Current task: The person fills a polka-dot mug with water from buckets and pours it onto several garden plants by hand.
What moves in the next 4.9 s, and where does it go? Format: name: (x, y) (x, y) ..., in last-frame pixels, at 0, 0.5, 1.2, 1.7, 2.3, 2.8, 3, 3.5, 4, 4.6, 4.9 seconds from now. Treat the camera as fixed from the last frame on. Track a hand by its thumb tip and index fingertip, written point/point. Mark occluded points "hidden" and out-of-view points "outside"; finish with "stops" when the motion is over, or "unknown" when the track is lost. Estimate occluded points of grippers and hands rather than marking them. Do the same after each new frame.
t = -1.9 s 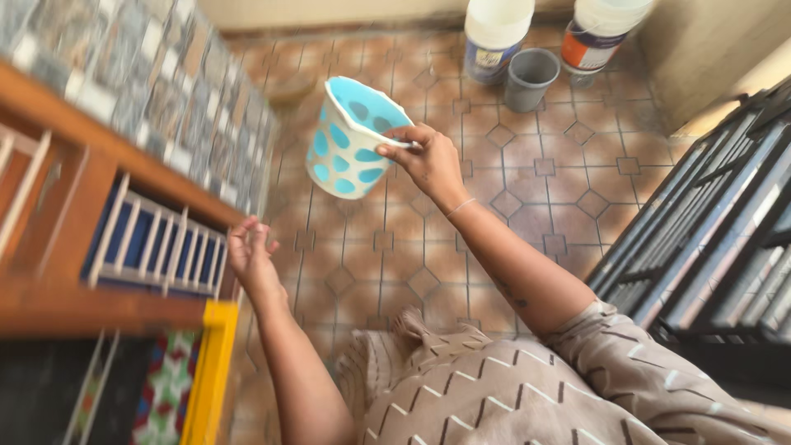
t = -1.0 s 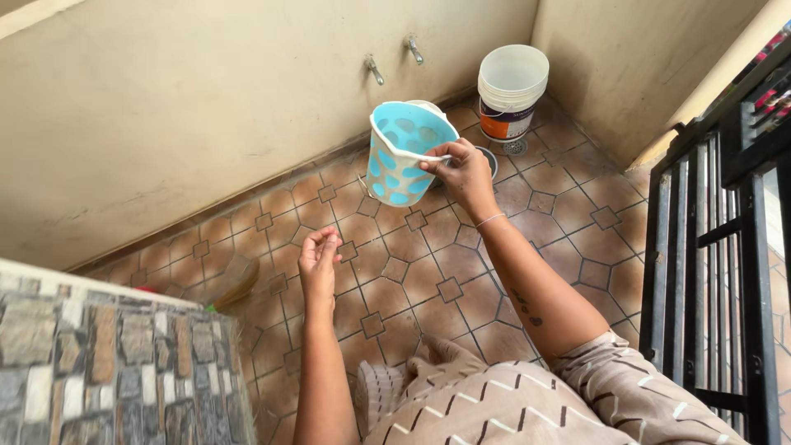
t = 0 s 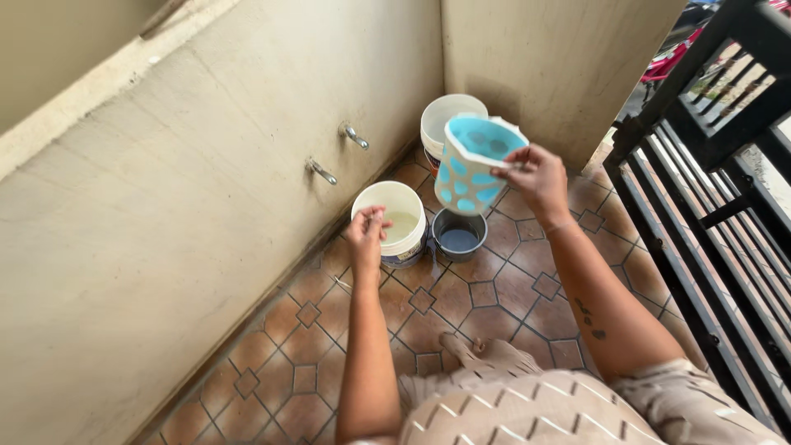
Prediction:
white mug with blue polka dots: (477, 163) (473, 119) (455, 129) (415, 187) (394, 217) (398, 226) (398, 227) (400, 226) (407, 235) (410, 245) (406, 242)
left hand: (378, 214)/(381, 211) (367, 181)/(371, 179) (352, 167)/(356, 167) (377, 216)/(378, 215) (370, 220)/(361, 207) (375, 216)/(365, 208) (376, 227)/(366, 221) (375, 217)/(370, 211) (391, 226)/(385, 217) stops
right hand: (495, 169)/(506, 163) (498, 121)/(503, 122) (471, 137)/(480, 138) (429, 198)/(435, 199) (400, 229)/(401, 225) (399, 230)/(406, 223) (401, 233)/(407, 227) (403, 232)/(408, 228) (403, 233)/(403, 228) (396, 237)/(394, 232) (397, 228)/(393, 224)

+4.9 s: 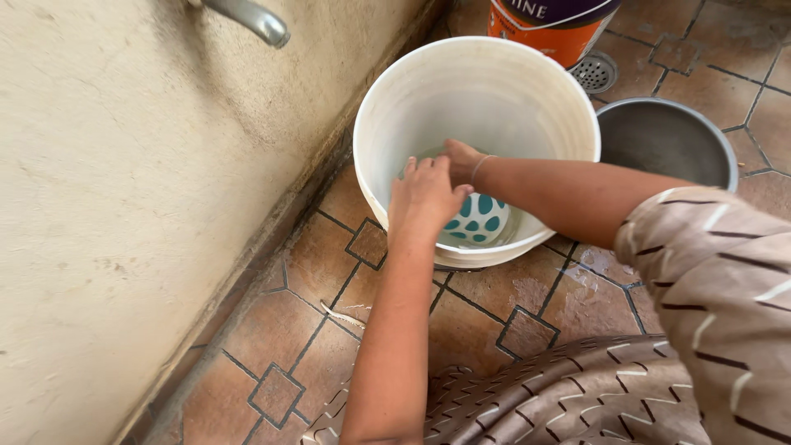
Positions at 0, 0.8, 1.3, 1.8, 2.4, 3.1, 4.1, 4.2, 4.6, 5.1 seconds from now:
white mug with blue polka dots: (477, 216) (588, 137) (605, 122) (622, 109) (655, 101) (666, 98) (687, 89) (688, 93) (710, 102) (614, 90)
left hand: (472, 189)/(444, 162) (498, 189)/(435, 117) (603, 194)/(529, 78) (613, 179)/(569, 66) (630, 184)/(618, 50) (623, 184)/(660, 32) (633, 172)/(716, 13) (638, 172)/(725, 16) (642, 174)/(763, 30) (423, 152)/(398, 112)
right hand: (452, 187)/(437, 177) (619, 136)/(621, 123) (666, 159)/(665, 141) (726, 75)/(709, 56) (710, 99)/(697, 87) (658, 125)/(640, 127) outside/(726, 66) outside/(721, 73) (755, 106)/(712, 79) (630, 150)/(622, 126)

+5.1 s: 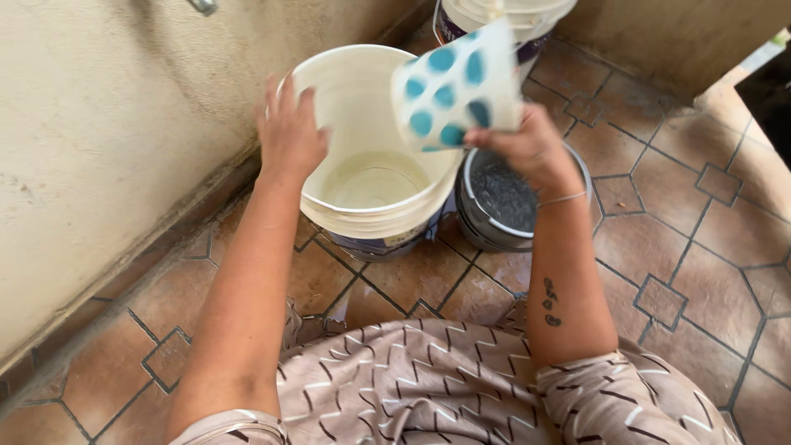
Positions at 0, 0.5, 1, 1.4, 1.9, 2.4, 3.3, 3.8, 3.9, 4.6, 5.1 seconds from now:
white mug with blue polka dots: (457, 89) (376, 180) (403, 214) (407, 216) (398, 195) (388, 134) (449, 105) (465, 106) (461, 105) (456, 105) (455, 100)
left hand: (328, 128)/(311, 90) (309, 144)/(297, 118) (317, 137)/(304, 119) (325, 139)/(305, 118) (321, 131)/(301, 109) (312, 130)/(301, 116) (380, 83)/(398, 98) (411, 104)/(418, 104) (414, 104)/(418, 103) (408, 110)/(385, 102) (409, 109)/(386, 94)
right hand: (468, 137)/(467, 120) (385, 185)/(387, 173) (383, 221)/(368, 200) (396, 220)/(372, 210) (403, 207)/(396, 207) (407, 162)/(397, 134) (475, 136)/(481, 112) (528, 96)/(509, 91) (560, 67)/(538, 68) (528, 120)/(520, 116) (519, 125)/(511, 120)

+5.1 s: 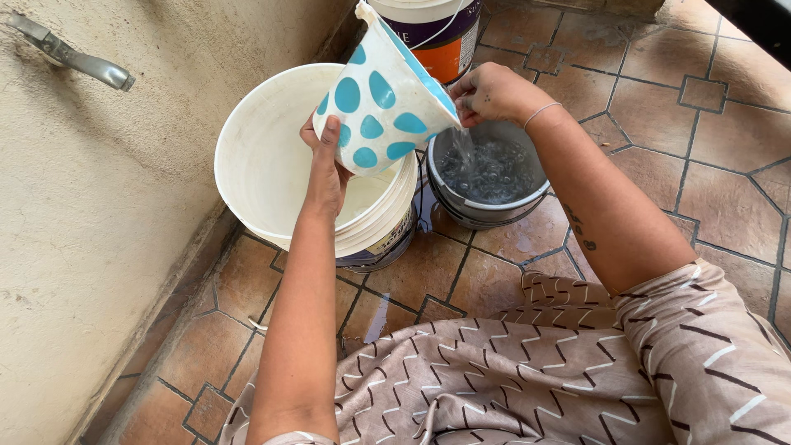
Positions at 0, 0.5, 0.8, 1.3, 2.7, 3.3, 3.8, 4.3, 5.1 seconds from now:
white mug with blue polka dots: (381, 99) (383, 97) (385, 98) (385, 97) (404, 91) (355, 99) (342, 113) (346, 185) (361, 222)
left hand: (331, 124)/(317, 111) (338, 127)/(318, 98) (353, 131)/(299, 105) (359, 133)/(318, 112) (383, 140)/(321, 88) (385, 136)/(328, 92) (362, 159)/(347, 150) (360, 179)/(344, 174) (368, 196)/(378, 198)
right hand: (456, 103)/(449, 99) (454, 102)/(445, 98) (452, 101)/(446, 98) (454, 104)/(446, 96) (478, 10)/(448, 39) (391, 130)/(374, 105) (364, 164)/(354, 113) (367, 164)/(376, 164) (377, 157)/(389, 161)

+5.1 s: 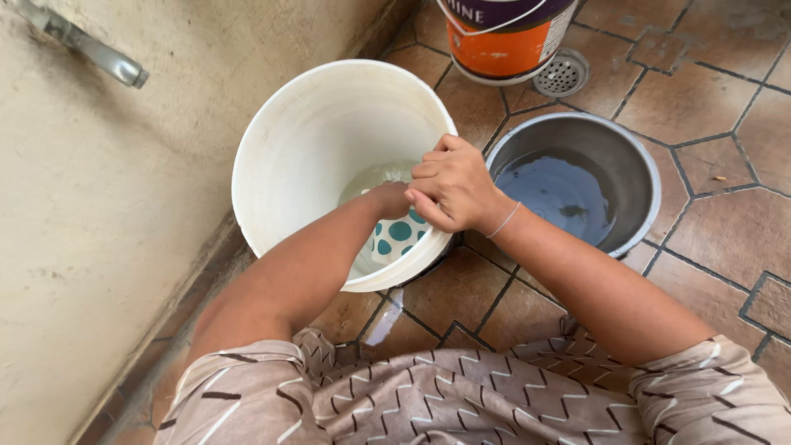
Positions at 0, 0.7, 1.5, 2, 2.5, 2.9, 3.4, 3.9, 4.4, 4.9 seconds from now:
white mug with blue polka dots: (395, 230) (414, 236) (369, 189) (353, 198) (393, 156) (415, 145) (438, 152) (455, 152) stops
left hand: (407, 204)/(418, 205) (413, 246)/(423, 229) (369, 192)/(374, 176) (372, 209)/(350, 205) (437, 251)/(297, 145) (443, 217)/(341, 128) (448, 220)/(360, 138) (458, 218)/(401, 138) (454, 221)/(402, 140) (456, 221)/(417, 136)
right hand: (414, 197)/(428, 201) (419, 195)/(430, 198) (417, 196)/(409, 173) (389, 220)/(399, 184) (432, 207)/(454, 187) (518, 178)/(510, 158) (592, 141)/(584, 124) (567, 151)/(539, 162) (569, 154)/(538, 166) (568, 159)/(539, 173)

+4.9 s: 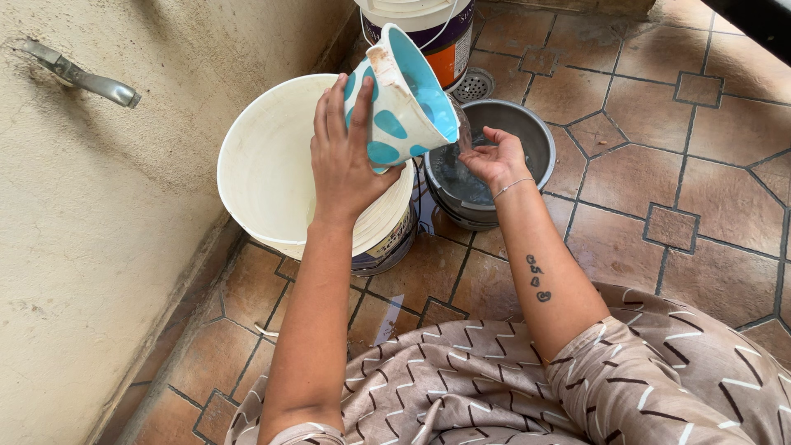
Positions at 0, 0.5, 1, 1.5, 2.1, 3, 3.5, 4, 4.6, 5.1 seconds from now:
white mug with blue polka dots: (398, 100) (402, 99) (403, 100) (415, 100) (412, 101) (334, 137) (363, 211) (377, 217) (354, 197) (333, 105)
left hand: (408, 166)/(368, 83) (406, 166)/(378, 82) (408, 165)/(390, 81) (414, 154)/(428, 82) (414, 139)/(429, 90) (330, 160)/(279, 113) (261, 171)/(241, 148) (263, 158)/(245, 153) (264, 161)/(251, 156) (248, 157)/(240, 151)
right hand: (486, 131)/(470, 151) (485, 134)/(469, 162) (492, 131)/(477, 159) (502, 121)/(485, 151) (509, 111)/(498, 136) (340, 144)/(352, 109) (352, 202)/(344, 191) (360, 210)/(360, 209) (354, 188)/(350, 171) (364, 118)/(368, 87)

